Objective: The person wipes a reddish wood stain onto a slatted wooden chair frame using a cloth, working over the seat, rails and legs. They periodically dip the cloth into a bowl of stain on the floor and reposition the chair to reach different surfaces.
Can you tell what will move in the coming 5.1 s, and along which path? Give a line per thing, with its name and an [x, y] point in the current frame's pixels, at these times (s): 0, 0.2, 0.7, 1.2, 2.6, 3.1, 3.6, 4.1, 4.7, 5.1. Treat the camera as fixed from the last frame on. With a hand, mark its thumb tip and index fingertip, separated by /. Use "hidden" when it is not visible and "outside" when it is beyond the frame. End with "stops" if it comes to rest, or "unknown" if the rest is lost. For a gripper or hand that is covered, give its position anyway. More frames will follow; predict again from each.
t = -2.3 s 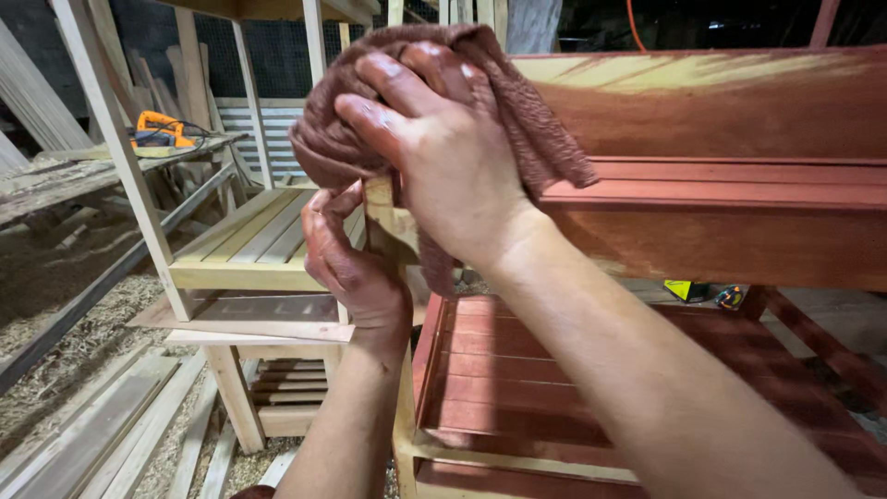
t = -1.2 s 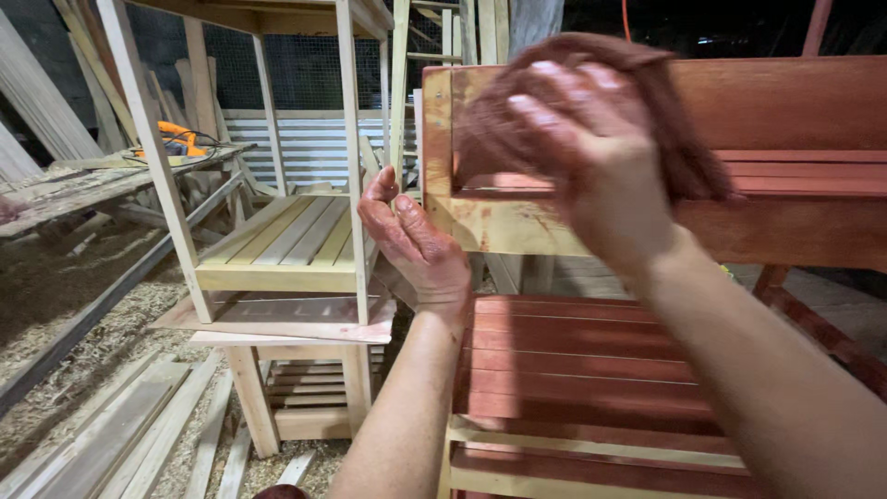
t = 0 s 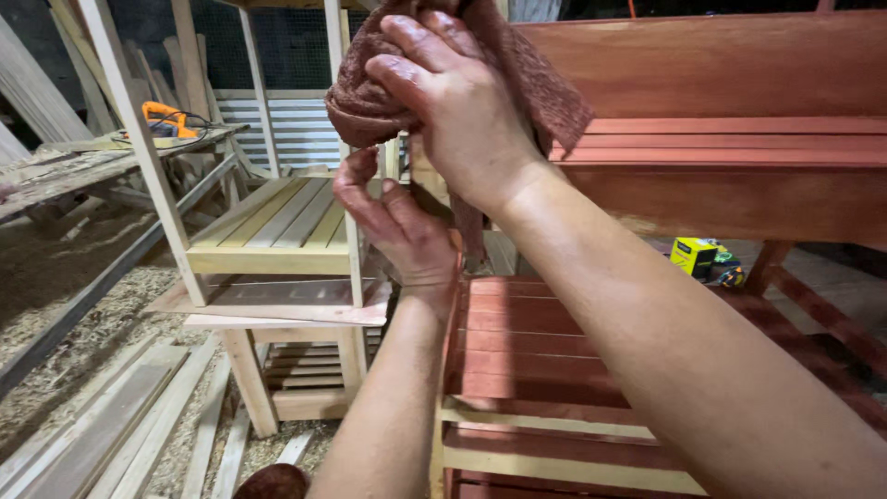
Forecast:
reddish-brown stained cloth: [450, 76] [509, 83] hidden hidden outside outside outside outside outside outside
left hand: [386, 178]/[363, 152] [385, 182]/[360, 150] [391, 183]/[371, 150] [399, 181]/[381, 153] [675, 226]/[671, 171] [670, 213]/[657, 167] [663, 217]/[653, 170] stops
right hand: [421, 97]/[381, 58] [482, 111]/[447, 53] unknown

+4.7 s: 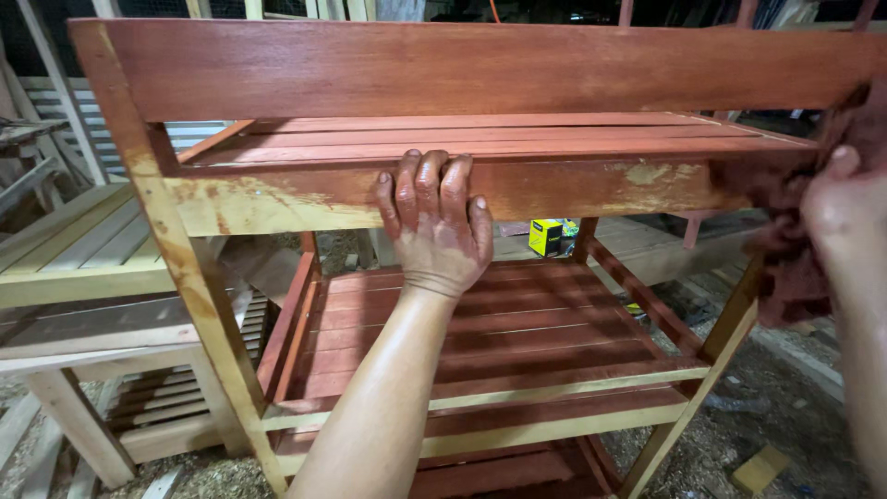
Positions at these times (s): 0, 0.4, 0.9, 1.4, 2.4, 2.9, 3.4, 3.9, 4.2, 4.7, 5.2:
reddish-brown stained cloth: [804, 215] [854, 157] [800, 228] [807, 209] [829, 207] [840, 275] [820, 248] [801, 222] [791, 216] [818, 246] [801, 302]
left hand: [479, 201]/[463, 157] [478, 202]/[462, 158] [477, 202]/[461, 159] [482, 203]/[466, 161] [487, 205]/[471, 158] [489, 205]/[473, 158] stops
right hand: [849, 133]/[856, 118] [854, 84]/[876, 67] [810, 219]/[855, 200] [833, 177]/[852, 170] [827, 146]/[832, 123] [830, 173]/[837, 152] unknown

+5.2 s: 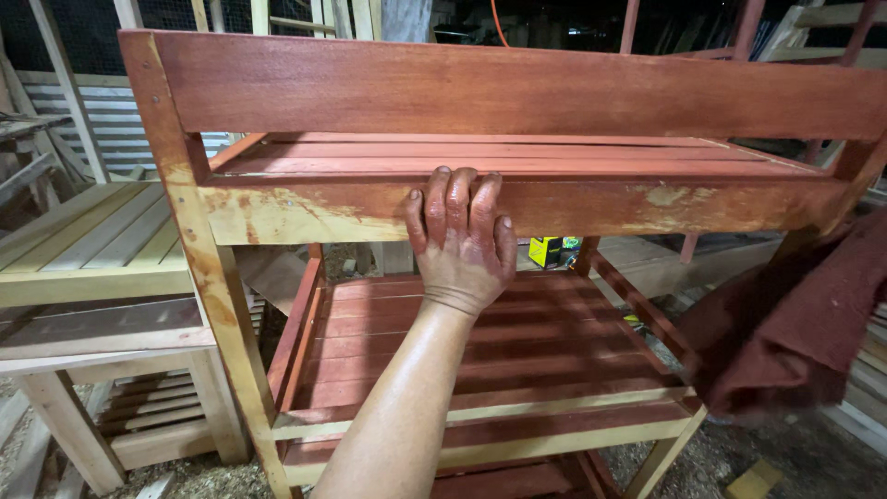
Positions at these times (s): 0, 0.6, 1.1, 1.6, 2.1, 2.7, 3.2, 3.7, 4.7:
reddish-brown stained cloth: [797, 322] [854, 273] [826, 290] [846, 317] [820, 281] [838, 308] [829, 334] [793, 337] [779, 372]
left hand: [504, 220]/[491, 173] [502, 221]/[491, 175] [503, 222]/[490, 175] [504, 221]/[489, 172] [510, 223]/[495, 174] [508, 222]/[494, 172] [503, 219]/[489, 170] [504, 219]/[489, 171] [590, 429]/[600, 358]
right hand: [829, 203]/[844, 193] [801, 192]/[828, 179] [805, 195]/[821, 172] [810, 195]/[820, 170] [809, 186]/[814, 161] [831, 192]/[835, 168] [823, 252]/[822, 229] [784, 274]/[784, 234] [771, 313]/[783, 269]

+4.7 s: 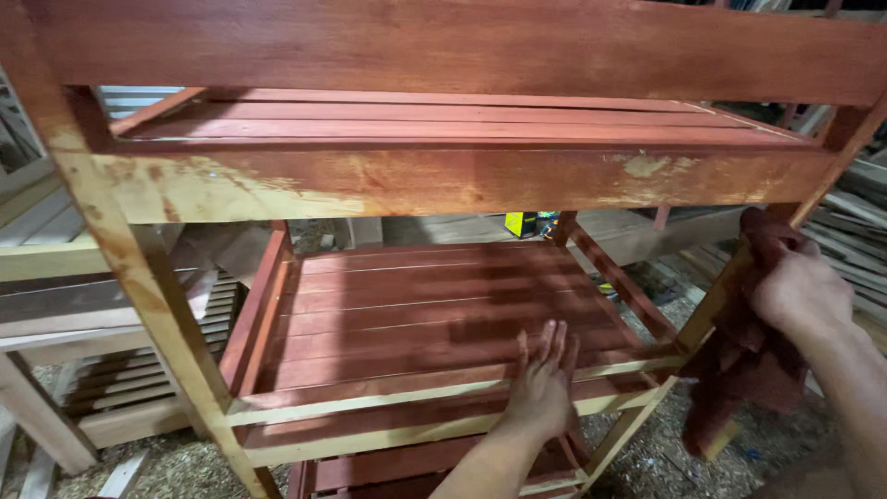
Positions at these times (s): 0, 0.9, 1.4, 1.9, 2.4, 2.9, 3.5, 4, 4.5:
reddish-brown stained cloth: [748, 340] [696, 414] [755, 346] [681, 426] [678, 431] [668, 421] [704, 418] [776, 337] [752, 317]
left hand: [564, 398]/[577, 329] [565, 424]/[574, 346] [570, 422]/[575, 346] [559, 417]/[576, 345] [565, 423]/[579, 345] [567, 420]/[579, 345] [567, 419]/[576, 345] [576, 432]/[579, 347] [576, 435]/[578, 346]
right hand: [745, 283]/[760, 239] [687, 346]/[682, 325] [751, 273]/[759, 253] [659, 365]/[665, 333] [667, 384]/[672, 348] [654, 365]/[665, 350] [701, 363]/[693, 335] [787, 274]/[810, 253] [776, 265]/[781, 225]

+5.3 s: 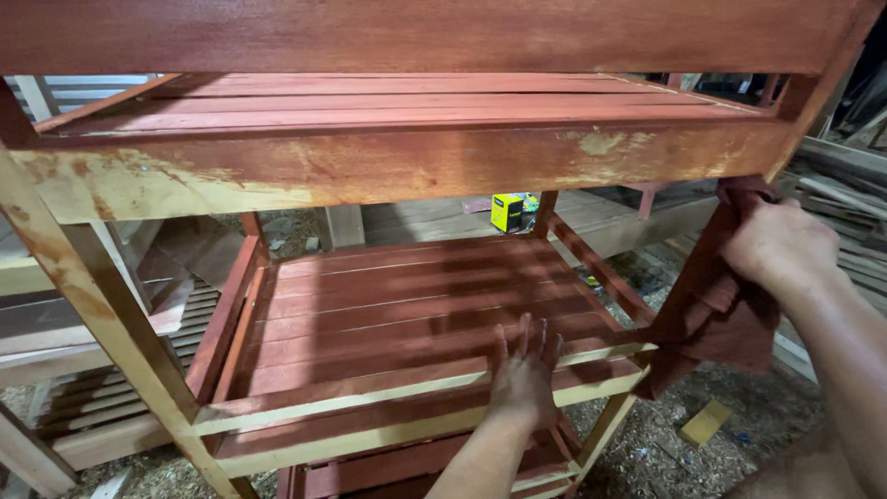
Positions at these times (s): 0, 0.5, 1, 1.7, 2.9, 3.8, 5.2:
reddish-brown stained cloth: [721, 298] [729, 347] [674, 421] [682, 438] [543, 442] [647, 421] [666, 423]
left hand: [557, 415]/[557, 332] [560, 410]/[563, 338] [551, 415]/[561, 337] [552, 416]/[564, 339] [530, 382]/[524, 320] [522, 398]/[527, 324] [519, 390]/[525, 327]
right hand: [732, 238]/[745, 202] [725, 280]/[736, 264] [668, 357]/[654, 332] [678, 375]/[675, 343] [543, 381]/[546, 351] [636, 359]/[642, 341] [661, 359]/[679, 348]

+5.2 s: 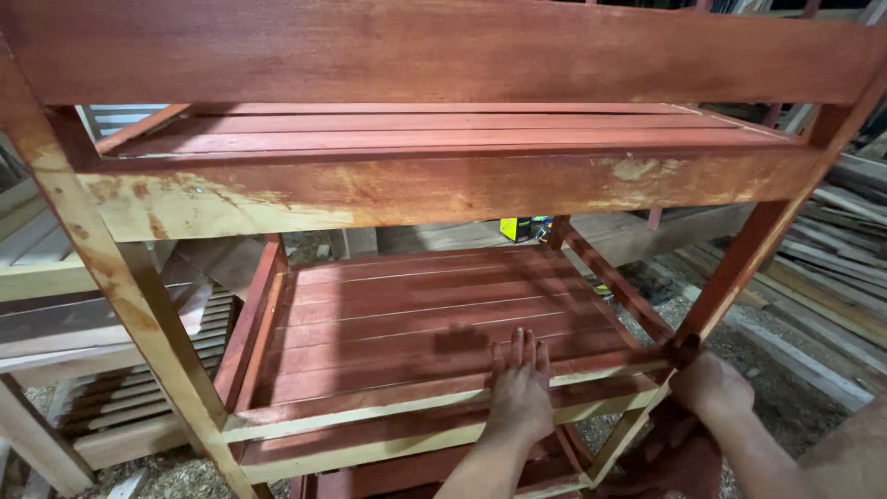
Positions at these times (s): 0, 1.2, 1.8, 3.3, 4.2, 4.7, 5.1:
reddish-brown stained cloth: [679, 437] [684, 437] [750, 319] [561, 434] [429, 447] [579, 412] [505, 427]
left hand: [532, 401]/[538, 337] [537, 404]/[541, 342] [537, 410]/[539, 342] [500, 409]/[489, 343] [366, 413]/[365, 354] [363, 419]/[361, 354] [358, 420]/[356, 363]
right hand: [674, 372]/[693, 361] [685, 375]/[676, 348] [746, 277]/[763, 251] [548, 385]/[548, 342] [424, 399]/[416, 367] [543, 364]/[569, 342] [470, 369]/[487, 340]

